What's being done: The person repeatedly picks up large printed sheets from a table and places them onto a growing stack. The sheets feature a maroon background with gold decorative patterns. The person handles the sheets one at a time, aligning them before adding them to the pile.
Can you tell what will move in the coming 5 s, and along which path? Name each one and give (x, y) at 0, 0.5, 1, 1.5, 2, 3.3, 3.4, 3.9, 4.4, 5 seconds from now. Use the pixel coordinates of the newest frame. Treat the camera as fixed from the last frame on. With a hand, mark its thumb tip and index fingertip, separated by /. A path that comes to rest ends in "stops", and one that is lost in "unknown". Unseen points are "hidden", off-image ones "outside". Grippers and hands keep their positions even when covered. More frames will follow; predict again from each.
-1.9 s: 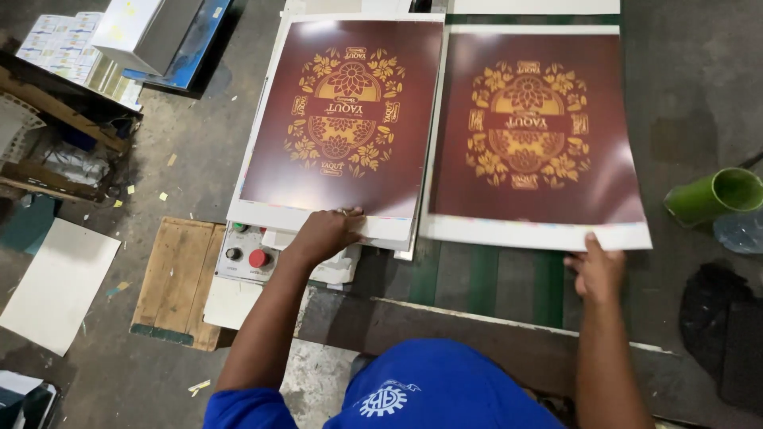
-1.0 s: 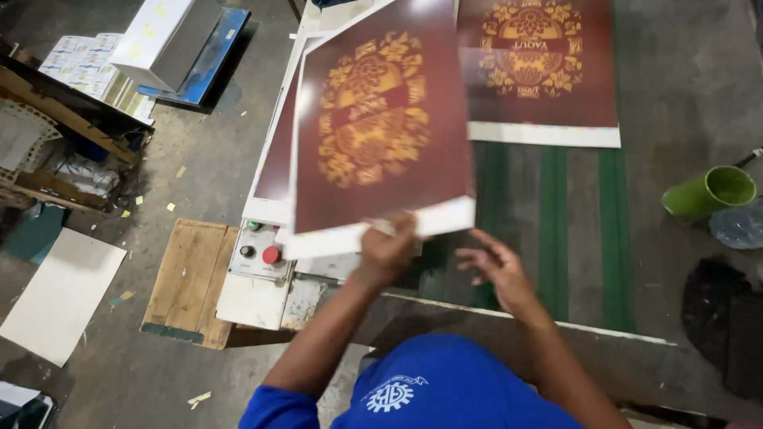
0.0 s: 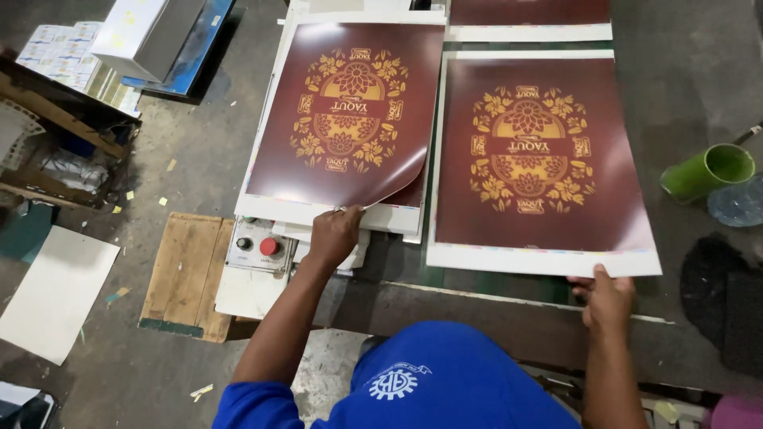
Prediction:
maroon sheet with gold pattern: (531, 147) (519, 74) (519, 74) (519, 74) hidden hidden hidden hidden hidden hidden
maroon sheet with gold pattern: (348, 108) (344, 111) (406, 155) (528, 184) (522, 172) (517, 50) (517, 50) (517, 50) hidden hidden
maroon sheet with gold pattern: hidden hidden (291, 113) (291, 113) (348, 110) (340, 127) (362, 150) (498, 174) (510, 192) (493, 111)
maroon sheet with gold pattern: hidden hidden hidden hidden hidden (245, 133) (245, 133) (245, 133) (245, 133) (337, 113)
left hand: (360, 214)/(360, 214) (356, 225)/(359, 211) (440, 267)/(442, 252) (368, 224)/(366, 195) (366, 224)/(368, 209) (423, 242)/(427, 223) (455, 267)/(451, 240) (383, 238)/(363, 196) (365, 224)/(363, 193) (330, 193)/(334, 193)
right hand: (599, 265)/(600, 258) (566, 216)/(561, 212) (498, 255)/(494, 253) (614, 313)/(617, 305) (592, 292)/(592, 287) (464, 254)/(459, 240) (466, 256)/(455, 247) (596, 297)/(600, 289) (592, 305)/(593, 297) (559, 247)/(562, 236)

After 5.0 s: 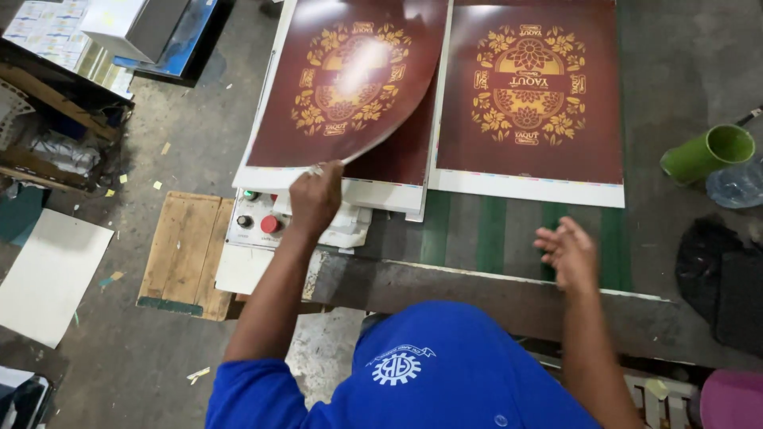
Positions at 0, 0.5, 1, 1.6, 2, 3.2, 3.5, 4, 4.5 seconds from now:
maroon sheet with gold pattern: (352, 79) (407, 122) (520, 148) (518, 140) (513, 7) stops
maroon sheet with gold pattern: hidden (300, 78) (300, 78) (352, 75) (349, 75) (518, 175) (522, 180) (537, 151) (496, 16)
left hand: (336, 170)/(340, 169) (448, 248)/(449, 235) (371, 201)/(368, 166) (365, 184)/(357, 183) (341, 169)/(344, 164) (365, 190)/(366, 166) (361, 176)/(364, 173) (357, 185)/(352, 187) (338, 186)/(337, 190)
right hand: (561, 229)/(563, 219) (493, 242)/(487, 241) (611, 292)/(614, 282) (593, 272)/(594, 265) (582, 237)/(583, 228) (605, 303)/(608, 294) (602, 305)/(605, 297) (603, 270)/(608, 261) (587, 206)/(576, 212)

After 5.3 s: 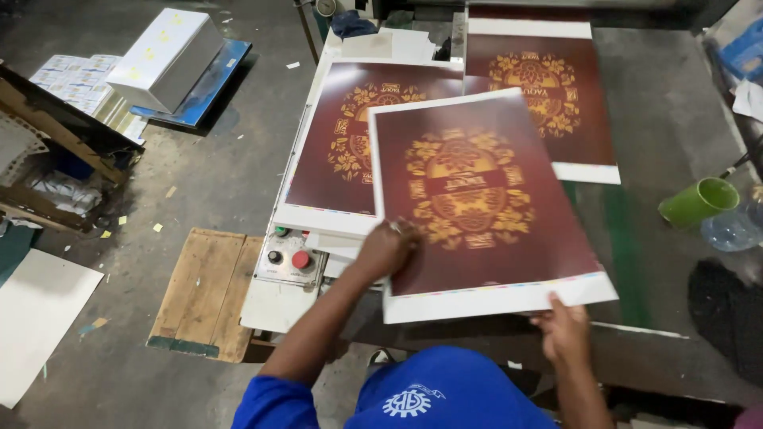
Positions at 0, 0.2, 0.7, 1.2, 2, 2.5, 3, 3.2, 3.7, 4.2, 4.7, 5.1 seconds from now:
maroon sheet with gold pattern: (466, 182) (516, 193) (543, 221) (556, 172) (675, 115) (675, 115) (675, 115) (675, 115) (675, 115) (675, 115) hidden hidden
maroon sheet with gold pattern: (353, 131) (353, 131) (379, 120) (414, 139) (525, 203) (583, 232) (600, 216) (604, 211) (607, 98) stops
maroon sheet with gold pattern: hidden hidden hidden hidden (364, 134) (387, 132) (397, 131) (401, 134) (411, 128) (477, 185) (567, 210) (574, 218)
maroon sheet with gold pattern: hidden hidden hidden hidden hidden hidden hidden hidden hidden (352, 140) (391, 126) (419, 150)
left hand: (417, 250)/(415, 239) (388, 241)/(386, 205) (373, 196)/(371, 199) (382, 238)/(380, 230) (460, 275)/(465, 261) (387, 234)/(380, 222) (398, 241)/(389, 240) (398, 241)/(390, 240) (401, 236)/(406, 219) (458, 270)/(459, 261) (382, 218)/(389, 211) (401, 226)/(404, 223)
right hand: (551, 294)/(555, 285) (602, 327)/(610, 315) (634, 360)/(639, 351) (608, 266)/(606, 264) (546, 299)/(545, 293) (624, 344)/(627, 333) (603, 335)/(608, 328) (604, 322)/(607, 314) (568, 305)/(566, 292) (549, 293)/(546, 285) (636, 340)/(639, 332) (631, 352)/(632, 344)

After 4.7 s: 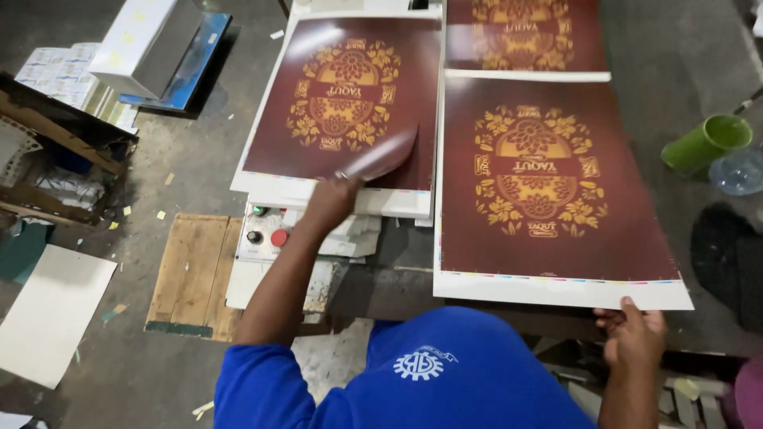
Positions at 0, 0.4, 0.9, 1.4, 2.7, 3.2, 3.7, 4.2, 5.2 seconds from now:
maroon sheet with gold pattern: (535, 168) (539, 177) (531, 141) (523, 41) (523, 41) (523, 41) hidden hidden hidden
maroon sheet with gold pattern: (345, 92) (360, 116) (360, 122) (413, 159) (534, 182) (523, 38) stops
maroon sheet with gold pattern: hidden hidden hidden (309, 97) (359, 117) (365, 126) (412, 159) (512, 168) (535, 165)
maroon sheet with gold pattern: hidden hidden hidden hidden hidden hidden (305, 104) (305, 104) (363, 112)
left hand: (354, 191)/(362, 183) (361, 199)/(364, 196) (371, 209)/(377, 200) (489, 290)/(481, 276) (366, 202)/(368, 196) (385, 219)/(387, 208) (495, 290)/(495, 274) (392, 224)/(383, 185) (382, 203)/(379, 201)
right hand: (626, 298)/(629, 289) (619, 311)/(621, 303) (603, 250)/(602, 246) (497, 278)/(490, 269) (641, 316)/(644, 307) (617, 263)/(625, 256) (503, 273)/(491, 272) (617, 299)/(621, 287) (619, 296)/(623, 285)

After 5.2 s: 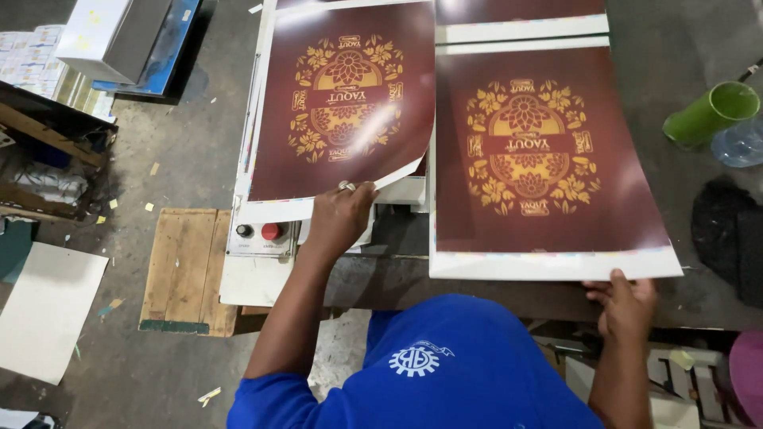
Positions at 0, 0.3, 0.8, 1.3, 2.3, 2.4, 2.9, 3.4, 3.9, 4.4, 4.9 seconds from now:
maroon sheet with gold pattern: (528, 144) (507, 8) (507, 8) (507, 8) (507, 8) (507, 8) hidden hidden hidden hidden hidden
maroon sheet with gold pattern: (346, 98) (352, 112) (396, 146) (485, 143) (529, 161) (527, 160) (523, 136) (518, 71) outside outside outside
maroon sheet with gold pattern: hidden hidden (280, 92) (280, 92) (333, 88) (335, 88) (335, 85) (338, 61) outside outside (480, 1)
left hand: (373, 192)/(370, 190) (390, 207)/(389, 201) (491, 271)/(488, 252) (399, 209)/(383, 170) (368, 163)/(358, 170) (373, 174)/(361, 177) (353, 170)/(350, 167) (362, 180)/(361, 173) (357, 175)/(359, 162) (390, 152)/(395, 136) (427, 189)/(419, 163)
right hand: (617, 271)/(620, 259) (601, 238)/(597, 236) (500, 261)/(492, 252) (591, 268)/(593, 258) (628, 289)/(630, 283) (624, 288)/(625, 282) (613, 258)/(613, 251) (602, 179)/(605, 169) (588, 79)/(588, 73) (509, 111)/(505, 104) (569, 177)/(578, 164)

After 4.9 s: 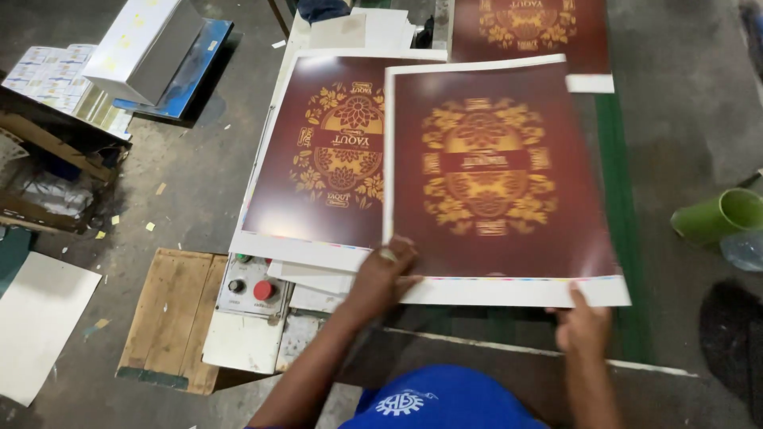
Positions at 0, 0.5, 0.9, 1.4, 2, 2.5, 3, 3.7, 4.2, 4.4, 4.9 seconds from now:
maroon sheet with gold pattern: (485, 163) (533, 166) (537, 113) (560, 99) (560, 99) (560, 99) (560, 99) hidden hidden hidden hidden
maroon sheet with gold pattern: (347, 141) (347, 149) (351, 156) (413, 202) (552, 269) (554, 271) (574, 351) (574, 351) (574, 351) (574, 351) hidden
maroon sheet with gold pattern: hidden hidden hidden (290, 150) (290, 150) (352, 171) (368, 203) (483, 206) (518, 225) (537, 230) (541, 240)
left hand: (419, 283)/(414, 253) (369, 271)/(372, 258) (367, 266)/(370, 257) (473, 330)/(474, 306) (374, 281)/(370, 250) (360, 272)/(362, 270) (397, 323)/(395, 312) (404, 298)/(391, 265) (384, 291)/(377, 254) (371, 282)/(376, 261) (373, 265)/(364, 269)
right hand: (571, 284)/(581, 270) (611, 274)/(617, 267) (604, 203)/(599, 201) (476, 307)/(471, 295) (644, 358)/(652, 344) (614, 319)/(619, 312) (550, 304)/(551, 287) (583, 338)/(581, 327) (625, 368)/(625, 358) (642, 384)/(642, 379) (630, 384)/(627, 377)

